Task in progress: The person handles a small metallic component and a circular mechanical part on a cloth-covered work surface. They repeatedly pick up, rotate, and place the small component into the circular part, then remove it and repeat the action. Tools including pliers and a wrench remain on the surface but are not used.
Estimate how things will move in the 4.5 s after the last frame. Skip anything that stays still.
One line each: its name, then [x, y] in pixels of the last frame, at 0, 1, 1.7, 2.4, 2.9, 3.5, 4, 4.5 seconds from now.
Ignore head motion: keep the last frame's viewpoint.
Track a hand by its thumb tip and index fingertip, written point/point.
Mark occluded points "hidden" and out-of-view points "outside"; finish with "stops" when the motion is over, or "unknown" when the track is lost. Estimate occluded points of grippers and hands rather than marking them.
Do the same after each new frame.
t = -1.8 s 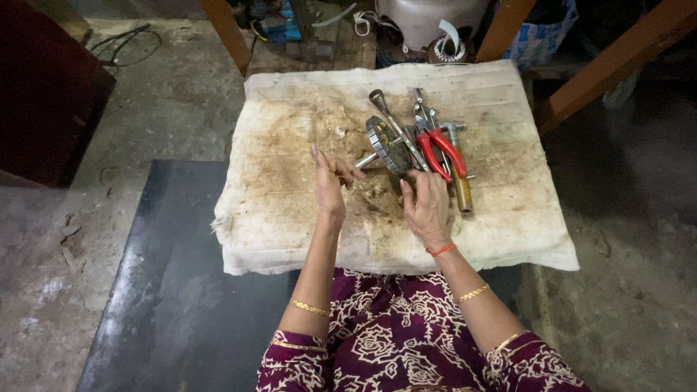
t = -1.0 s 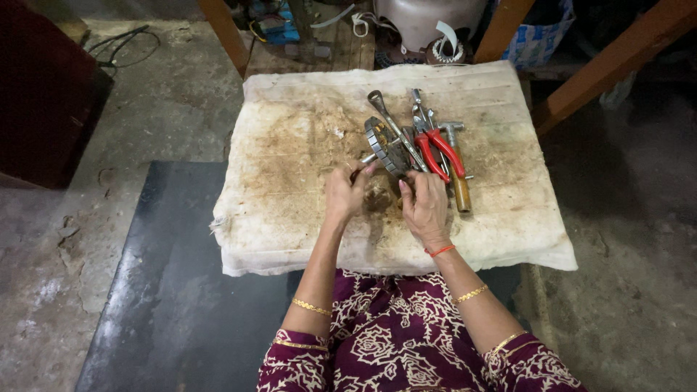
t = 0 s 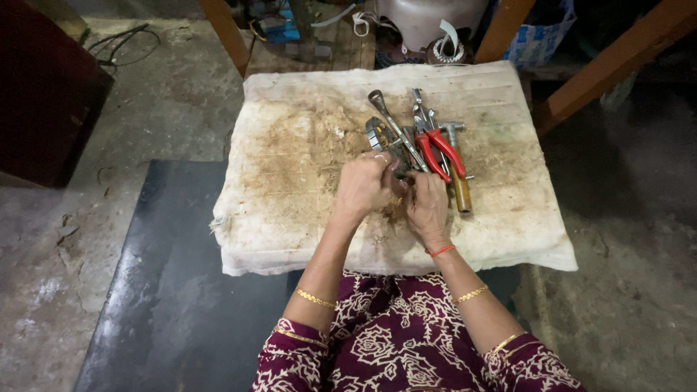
left hand: [389, 167]/[390, 165] [386, 167]/[389, 159] [385, 165]/[380, 162] [372, 147]/[376, 142] [355, 136]/[357, 134] [361, 155]/[359, 163] [334, 137]/[342, 140] [348, 146]/[352, 154]

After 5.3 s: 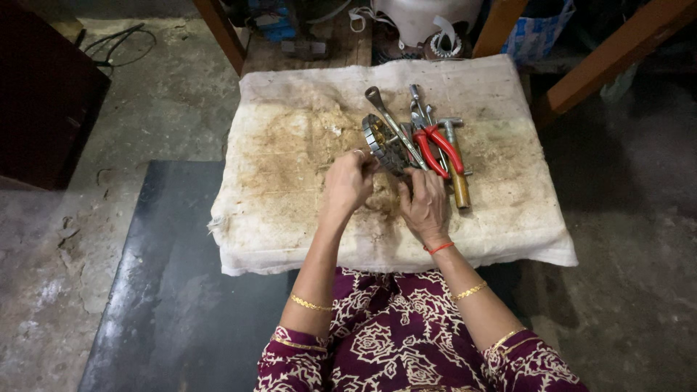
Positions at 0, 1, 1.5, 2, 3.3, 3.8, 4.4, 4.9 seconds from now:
left hand: [372, 164]/[372, 164] [351, 150]/[348, 151] [346, 147]/[352, 149] [358, 159]/[362, 154] [371, 166]/[366, 158] [386, 162]/[381, 166] [351, 132]/[354, 128] [349, 147]/[345, 131]

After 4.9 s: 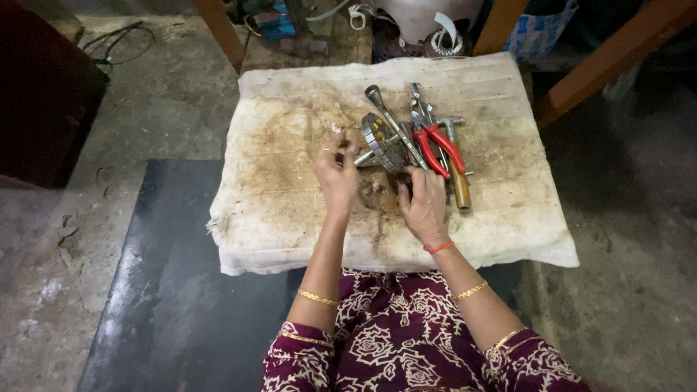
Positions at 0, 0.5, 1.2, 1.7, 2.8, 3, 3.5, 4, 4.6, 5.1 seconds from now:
left hand: [349, 147]/[345, 131] [358, 182]/[360, 179] [378, 154]/[384, 135] [384, 154]/[385, 138] [412, 207]/[410, 175] [364, 185]/[357, 169] [385, 173]/[368, 148] [406, 179]/[351, 125] [402, 180]/[372, 112] [414, 173]/[377, 124]
right hand: [403, 185]/[408, 170] [404, 185]/[410, 170] [407, 187]/[408, 168] [410, 191]/[408, 168] [419, 139]/[407, 149] [419, 130]/[407, 135] [403, 122]/[390, 127] [375, 140]/[371, 142] [432, 113]/[421, 124] [420, 112]/[409, 121]

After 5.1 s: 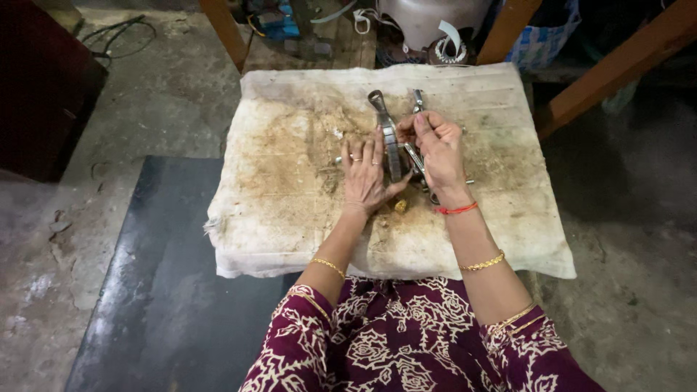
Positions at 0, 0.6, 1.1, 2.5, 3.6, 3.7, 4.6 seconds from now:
left hand: [410, 176]/[374, 128] [388, 167]/[369, 125] [406, 175]/[365, 127] [396, 171]/[367, 127] [406, 173]/[366, 125] [406, 173]/[367, 125] [401, 176]/[368, 127]
right hand: [417, 116]/[406, 125] [367, 175]/[360, 183] [441, 135]/[427, 140] [383, 181]/[390, 183] [447, 136]/[439, 140] [451, 135]/[444, 127] [401, 177]/[412, 167]

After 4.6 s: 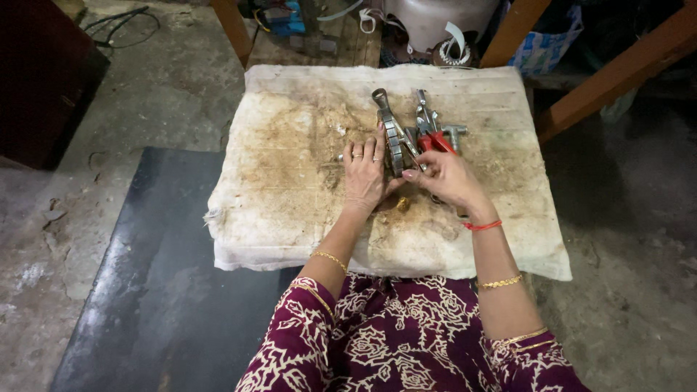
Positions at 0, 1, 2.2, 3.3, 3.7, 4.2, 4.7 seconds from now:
round metal motor stator with shaft: [392, 148] [393, 149] [379, 136] [387, 136] stops
left hand: [408, 176]/[377, 125] [405, 181]/[379, 128] [398, 158]/[356, 124] [407, 205]/[400, 175] [389, 196]/[383, 180] [384, 206]/[383, 200] [380, 205]/[384, 186]
right hand: [408, 177]/[420, 167] [403, 158]/[412, 150] [407, 174]/[405, 179] [420, 173]/[411, 167] [431, 170]/[420, 169] [367, 232]/[370, 205] [373, 209]/[384, 188]

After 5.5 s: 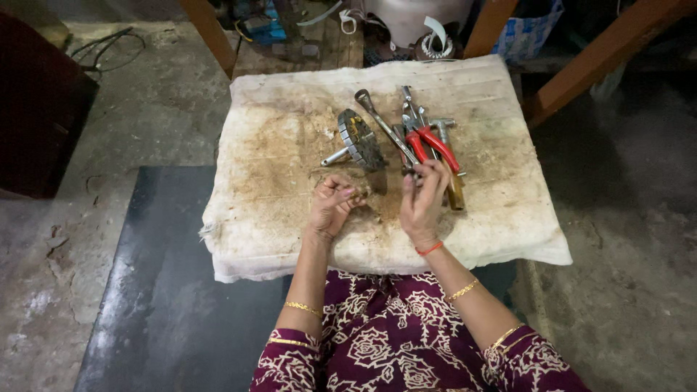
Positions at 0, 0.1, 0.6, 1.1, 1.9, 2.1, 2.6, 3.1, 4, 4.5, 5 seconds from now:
small coil of copper wire: [357, 196] [367, 204] [365, 177] [363, 144] [358, 124] [357, 119] [343, 121] [309, 123] [337, 125] [353, 126] [356, 140]
left hand: [350, 191]/[345, 182] [365, 195]/[360, 188] [371, 212]/[379, 208] [368, 148]/[355, 120] [364, 99]/[363, 93] [352, 121]/[350, 111] [348, 119]/[340, 110] [312, 122]/[302, 115] [361, 128]/[361, 113] [351, 139]/[345, 127] [353, 146]/[347, 140]
right hand: [411, 175]/[415, 169] [391, 195]/[402, 178] [354, 217]/[360, 176] [368, 161]/[360, 146] [373, 102]/[356, 101] [363, 131]/[357, 138] [378, 123]/[376, 138] [379, 157]/[369, 155] [367, 130]/[362, 108] [369, 138]/[371, 143] [370, 137]/[366, 139]

